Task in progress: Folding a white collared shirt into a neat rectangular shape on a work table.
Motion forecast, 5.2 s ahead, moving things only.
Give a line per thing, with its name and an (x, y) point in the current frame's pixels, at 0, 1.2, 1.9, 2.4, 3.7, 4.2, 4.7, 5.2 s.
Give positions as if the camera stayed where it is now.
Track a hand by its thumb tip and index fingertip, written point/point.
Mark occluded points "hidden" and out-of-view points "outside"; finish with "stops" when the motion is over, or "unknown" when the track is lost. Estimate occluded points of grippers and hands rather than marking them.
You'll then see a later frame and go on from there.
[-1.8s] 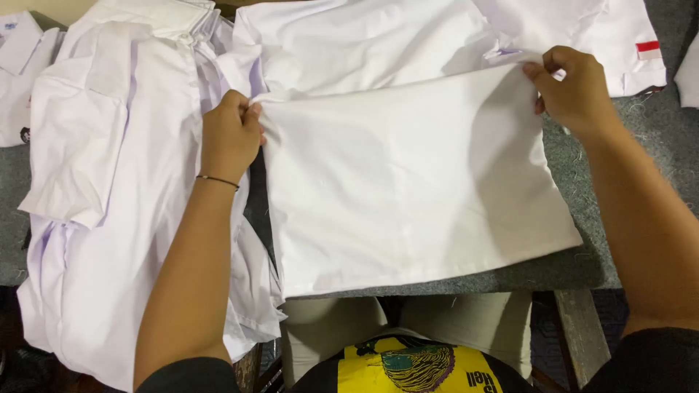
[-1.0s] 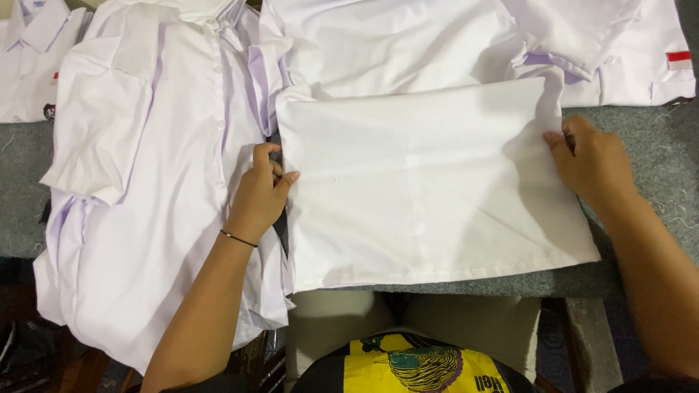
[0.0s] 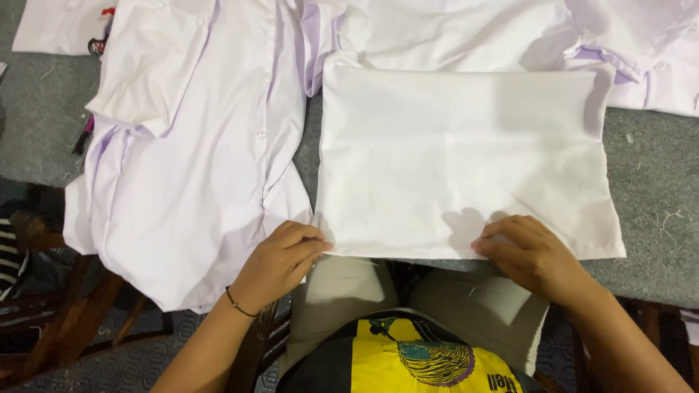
left hand: (320, 253)/(331, 246) (289, 198)/(295, 200) (311, 177)/(310, 181) (287, 166)/(287, 171) (309, 185)/(318, 161) (359, 213)/(358, 213) (297, 209)/(295, 205) (375, 238)/(380, 232)
right hand: (486, 253)/(478, 247) (485, 256)/(476, 246) (357, 159)/(353, 151) (376, 146)/(367, 138) (389, 145)/(383, 140) (386, 151)/(380, 145) (385, 153)/(379, 150) (384, 157)/(380, 152)

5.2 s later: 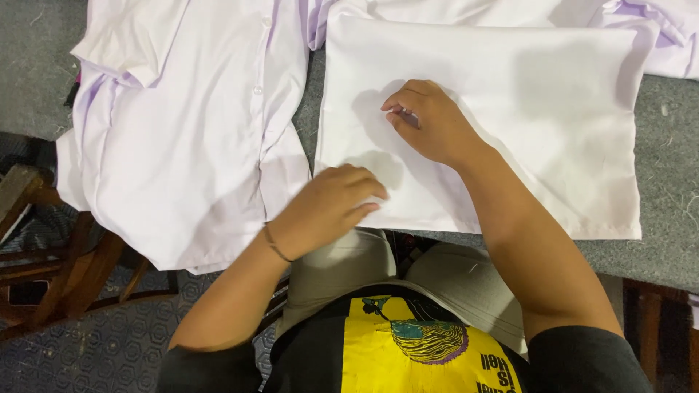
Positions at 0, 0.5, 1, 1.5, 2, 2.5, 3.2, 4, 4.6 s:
left hand: (377, 205)/(383, 199) (394, 212)/(384, 210) (328, 224)/(332, 233) (360, 206)/(360, 213) (293, 230)/(325, 230) (388, 193)/(396, 181) (393, 221)/(395, 160) (394, 213)/(401, 156) (396, 218)/(401, 159)
right hand: (392, 118)/(388, 113) (390, 118)/(385, 115) (392, 118)/(384, 118) (389, 120)/(384, 118) (392, 121)/(383, 118) (427, 182)/(422, 172) (439, 199)/(442, 196) (571, 182)/(577, 182) (555, 156)/(555, 153)

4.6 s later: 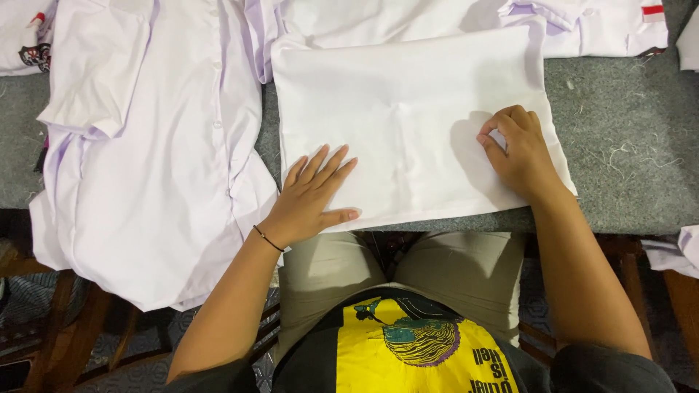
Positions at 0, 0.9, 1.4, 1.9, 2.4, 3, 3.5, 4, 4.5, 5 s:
right hand: (486, 138)/(486, 135) (481, 137)/(479, 131) (491, 126)/(496, 126) (611, 105)/(613, 122) (590, 116)/(595, 101) (468, 163)/(468, 160) (549, 126)/(546, 128) (576, 115)/(579, 129) (532, 132)/(538, 141) (642, 83)/(625, 127)

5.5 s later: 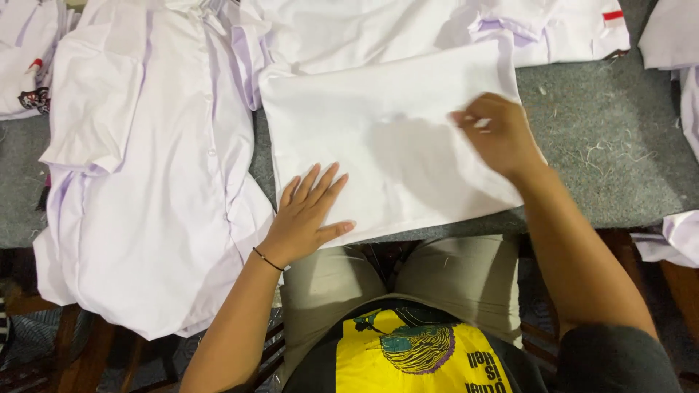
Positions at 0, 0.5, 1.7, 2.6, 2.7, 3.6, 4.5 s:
right hand: (459, 121)/(458, 121) (350, 112)/(353, 107) (576, 124)/(577, 132) (540, 74)/(540, 84) (550, 68)/(548, 87) (522, 200)/(517, 197) (545, 160)/(554, 176)

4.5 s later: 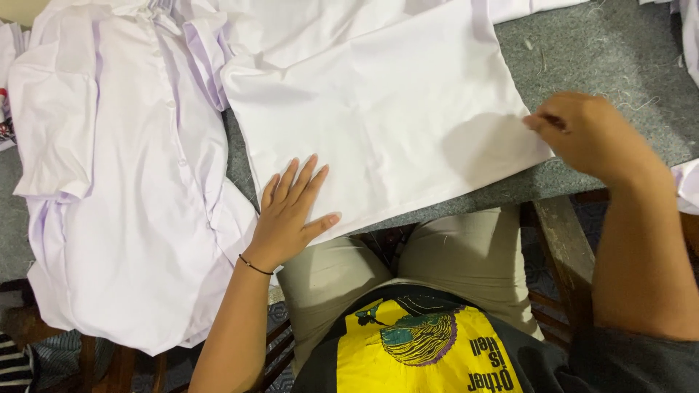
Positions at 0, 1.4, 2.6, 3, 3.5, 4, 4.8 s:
left hand: (337, 216)/(326, 168) (319, 205)/(306, 166) (411, 16)/outside outside outside outside outside
right hand: (532, 124)/(544, 140) (525, 144)/(560, 147) outside outside outside outside outside

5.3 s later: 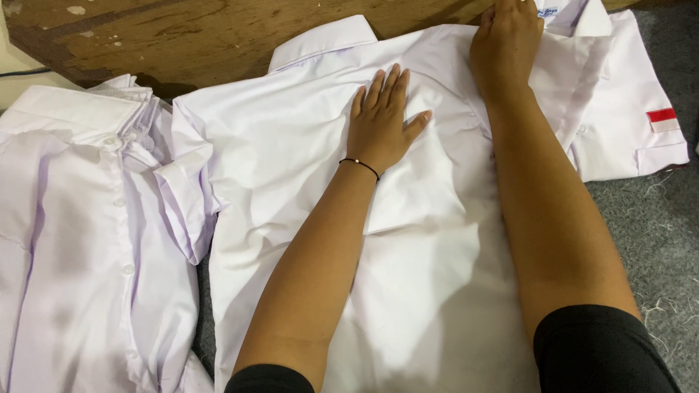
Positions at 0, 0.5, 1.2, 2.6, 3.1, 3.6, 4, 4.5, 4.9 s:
left hand: (427, 112)/(404, 72) (424, 115)/(406, 77) (354, 79)/(353, 64) (351, 91)/(360, 72) (354, 95)/(362, 73) (353, 95)/(361, 73) (355, 105)/(361, 74) (248, 273)/(230, 236) outside/(231, 361)
right hand: (500, 20)/(495, 16) (509, 15)/(505, 11) (380, 72)/(379, 58) (498, 15)/(497, 21) (458, 24)/(463, 26) (513, 16)/(502, 13) (484, 24)/(500, 6) (494, 185)/(492, 172) outside/(435, 379)

